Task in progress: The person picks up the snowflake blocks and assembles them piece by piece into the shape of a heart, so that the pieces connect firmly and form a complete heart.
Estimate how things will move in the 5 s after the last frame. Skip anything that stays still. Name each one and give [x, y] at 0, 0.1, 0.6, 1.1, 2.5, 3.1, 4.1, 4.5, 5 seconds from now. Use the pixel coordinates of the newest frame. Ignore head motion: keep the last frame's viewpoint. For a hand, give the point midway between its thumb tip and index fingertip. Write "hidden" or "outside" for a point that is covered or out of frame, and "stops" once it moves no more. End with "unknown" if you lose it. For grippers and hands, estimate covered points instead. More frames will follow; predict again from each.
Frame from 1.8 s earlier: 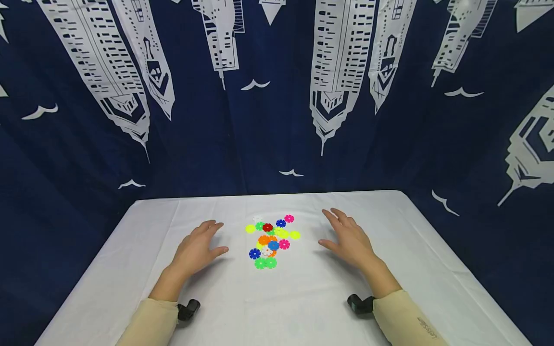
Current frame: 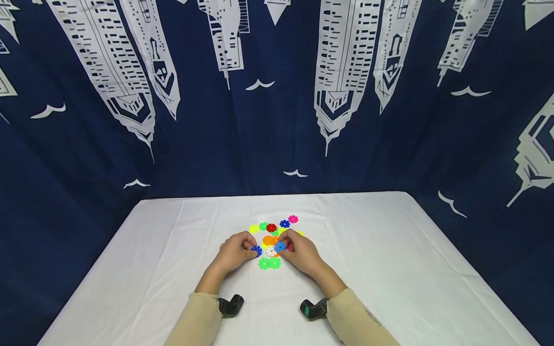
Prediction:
dark blue snowflake block: [257, 251] [256, 248] [253, 229] [271, 202] [279, 215] [275, 213] stops
light blue snowflake block: [280, 247] [280, 245] [292, 224] [299, 196] [287, 212] [289, 208] [289, 215] stops
left hand: [262, 250] [261, 248] [262, 228] [279, 200] [288, 211] [283, 208] stops
right hand: [285, 246] [286, 245] [298, 224] [304, 193] [297, 211] [294, 202] [303, 235] stops

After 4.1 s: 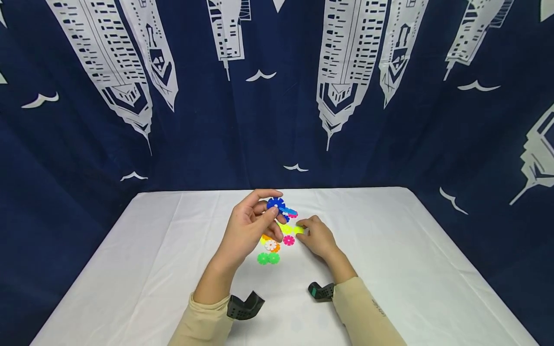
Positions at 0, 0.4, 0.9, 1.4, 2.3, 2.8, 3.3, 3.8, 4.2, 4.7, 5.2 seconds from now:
light blue snowflake block: [290, 211] [289, 212] [291, 215] [286, 217] [280, 225] [278, 225] [278, 225] [281, 227] [283, 208] [288, 207] [283, 203]
yellow snowflake block: [299, 230] [300, 231] [302, 232] [298, 212] [293, 207] [290, 208] [287, 210] [288, 209] [269, 197] [270, 199] [264, 203]
right hand: [302, 230] [303, 232] [304, 233] [305, 209] [301, 206] [297, 210] [295, 211] [300, 209] [302, 205] [297, 230] [293, 241]

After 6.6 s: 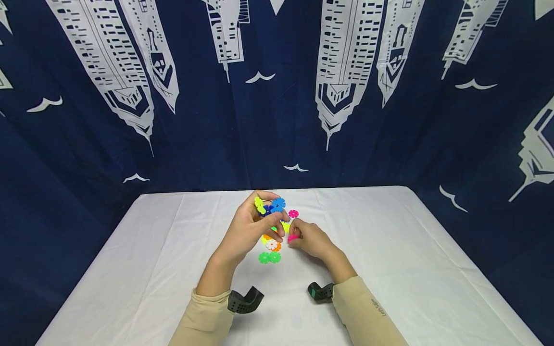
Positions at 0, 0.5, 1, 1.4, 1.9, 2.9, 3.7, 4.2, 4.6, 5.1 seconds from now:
light blue snowflake block: [279, 205] [281, 207] [282, 209] [285, 212] [284, 213] [285, 214] [281, 213] [277, 215] [273, 213] [271, 212]
pink snowflake block: [293, 237] [296, 210] [305, 200] [301, 203] [297, 206] [294, 206] [291, 208] [288, 208] [284, 208] [280, 207]
left hand: [287, 208] [290, 210] [292, 211] [295, 215] [296, 217] [296, 218] [293, 208] [297, 211] [292, 208] [290, 207]
right hand: [296, 239] [301, 209] [310, 197] [305, 200] [301, 203] [299, 204] [292, 201] [289, 202] [295, 197] [292, 203]

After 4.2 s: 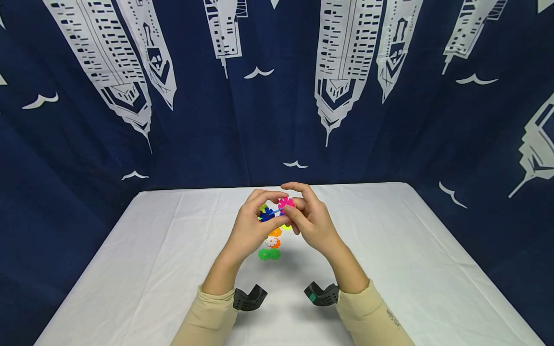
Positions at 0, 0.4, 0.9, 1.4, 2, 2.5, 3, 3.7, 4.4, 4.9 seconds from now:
white snowflake block: [271, 242] [271, 242] [271, 242] [271, 242] [271, 242] [269, 243] [270, 243] [273, 237] [293, 199] [294, 197]
left hand: [296, 207] [291, 205] [289, 203] [288, 204] [287, 202] [287, 203] [287, 202] [286, 204] [289, 206] [291, 208]
right hand: [288, 198] [294, 194] [291, 200] [281, 226] [275, 241] [276, 244] [276, 243] [279, 237] [297, 200] [302, 194]

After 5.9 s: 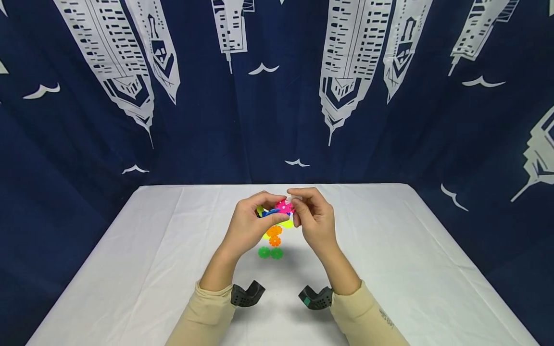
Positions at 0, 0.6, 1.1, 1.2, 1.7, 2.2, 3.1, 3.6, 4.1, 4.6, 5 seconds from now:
dark blue snowflake block: [264, 214] [270, 226] [267, 233] [268, 234] [266, 240] [261, 244] [249, 243] [240, 237] [261, 225] stops
light blue snowflake block: [273, 211] [277, 220] [274, 226] hidden hidden hidden hidden hidden [265, 214] stops
pink snowflake block: [284, 207] [287, 208] [283, 215] [282, 215] [280, 217] [279, 222] [269, 224] [257, 212] [269, 202] stops
white snowflake block: [291, 199] [292, 199] [287, 206] [288, 206] [288, 209] [288, 213] [278, 217] [286, 209] [294, 202] [284, 204] [281, 206]
left hand: [293, 210] [291, 205] [290, 212] [291, 214] [291, 220] [287, 225] [278, 227] [269, 216] [276, 197] stops
right hand: [297, 197] [299, 196] [294, 203] [294, 204] [293, 209] [291, 214] [286, 217] unknown

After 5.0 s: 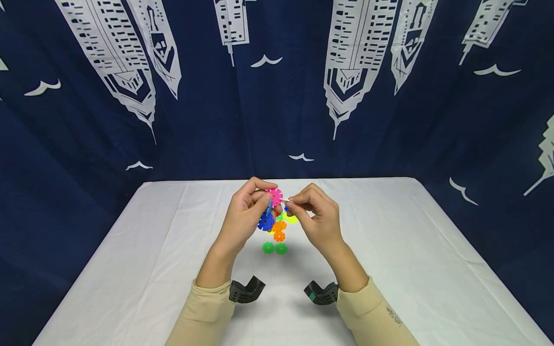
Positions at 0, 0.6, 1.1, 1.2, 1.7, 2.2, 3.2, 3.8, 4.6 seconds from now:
dark blue snowflake block: [266, 222] [268, 223] [271, 223] [272, 223] [278, 230] [270, 225] [269, 220] [273, 219] [278, 224]
pink snowflake block: [274, 197] [276, 199] [278, 199] [278, 200] [275, 205] [266, 201] [262, 201] [264, 204] [269, 207]
white snowflake block: [286, 202] [285, 202] [286, 202] [286, 201] [283, 204] [273, 202] [275, 199] [277, 200] [283, 204]
green snowflake block: [281, 248] [281, 248] [281, 248] [281, 248] [281, 248] [281, 248] [287, 245] [300, 199] [297, 199]
left hand: [280, 192] [284, 195] [285, 195] [285, 195] [295, 203] [287, 197] [285, 198] [287, 201] [294, 205]
right hand: [295, 206] [294, 206] [294, 205] [295, 204] [293, 204] [289, 220] [290, 248] [300, 198] [302, 196]

